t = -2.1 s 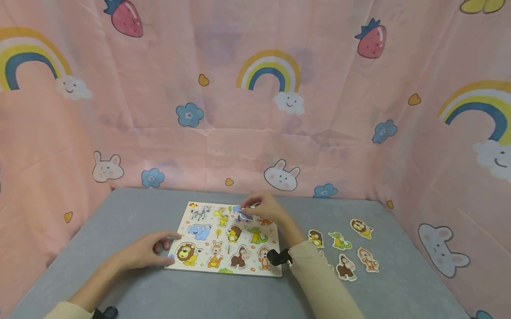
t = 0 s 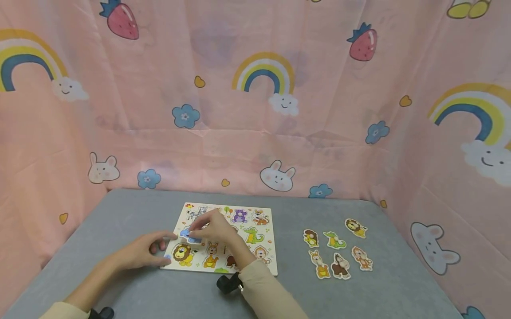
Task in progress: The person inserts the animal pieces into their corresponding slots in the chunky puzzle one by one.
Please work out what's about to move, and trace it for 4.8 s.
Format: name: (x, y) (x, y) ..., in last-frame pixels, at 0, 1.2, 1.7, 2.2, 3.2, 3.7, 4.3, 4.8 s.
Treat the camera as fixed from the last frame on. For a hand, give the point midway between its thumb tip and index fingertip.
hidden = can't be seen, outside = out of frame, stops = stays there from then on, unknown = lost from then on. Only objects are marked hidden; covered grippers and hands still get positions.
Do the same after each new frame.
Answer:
right hand: (199, 233) (198, 229) (199, 228) (200, 228) (200, 229) (201, 230) (200, 231) (203, 220)

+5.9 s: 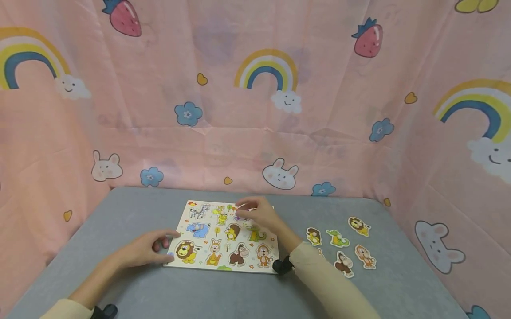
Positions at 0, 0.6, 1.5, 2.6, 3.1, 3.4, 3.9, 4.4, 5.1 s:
brown hedgehog puzzle piece: (314, 236) (314, 236) (314, 236) (313, 236) (313, 236) (313, 237) (311, 234) (306, 229) (289, 227)
right hand: (244, 209) (270, 211) (312, 223) (317, 233) (317, 233) (317, 233) (315, 231) (310, 226) (294, 224)

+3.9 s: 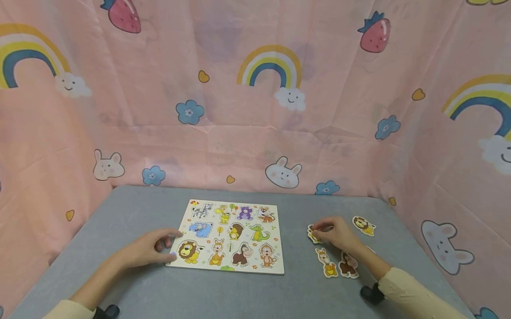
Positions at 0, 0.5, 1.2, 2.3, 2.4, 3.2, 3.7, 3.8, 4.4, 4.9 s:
brown hedgehog puzzle piece: (315, 234) (310, 229) (293, 227) (266, 226) (264, 226) (241, 227) (240, 226) (239, 226) (236, 228) (234, 232)
right hand: (319, 231) (314, 226) (298, 224) (270, 223) (268, 223) (249, 222) (247, 222) (246, 222) (243, 224) (239, 226)

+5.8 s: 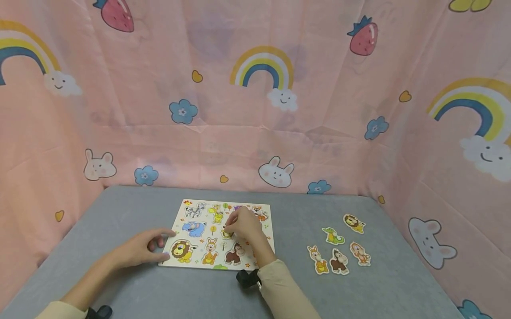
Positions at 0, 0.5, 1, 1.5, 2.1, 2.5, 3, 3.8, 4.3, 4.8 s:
right hand: (234, 227) (234, 227) (234, 227) (235, 227) (234, 227) (235, 228) (236, 224) (252, 209) (262, 208) (283, 209)

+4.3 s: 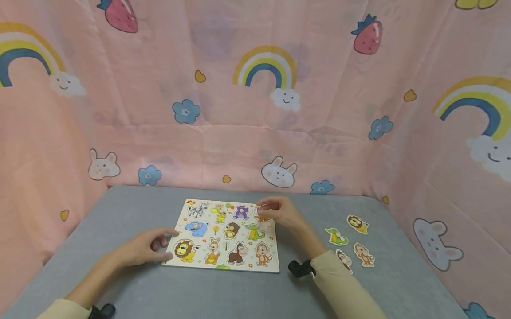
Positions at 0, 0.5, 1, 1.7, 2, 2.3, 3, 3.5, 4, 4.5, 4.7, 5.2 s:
green crocodile puzzle piece: (337, 237) (337, 237) (337, 237) (337, 237) (337, 237) (337, 237) (336, 236) (336, 236) (335, 233) (324, 225) (318, 223) (305, 222)
right hand: (265, 208) (286, 210) (306, 216) (339, 218) (342, 224) (342, 228) (340, 232) (340, 233) (339, 230) (329, 222) (324, 220) (311, 219)

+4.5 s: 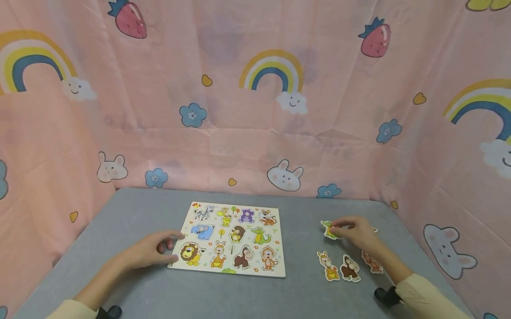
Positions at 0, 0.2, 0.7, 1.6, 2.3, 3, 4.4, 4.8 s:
green crocodile puzzle piece: (331, 230) (325, 228) (311, 227) (287, 224) (264, 229) (260, 233) stops
right hand: (335, 227) (330, 225) (317, 224) (293, 222) (271, 225) (267, 229) stops

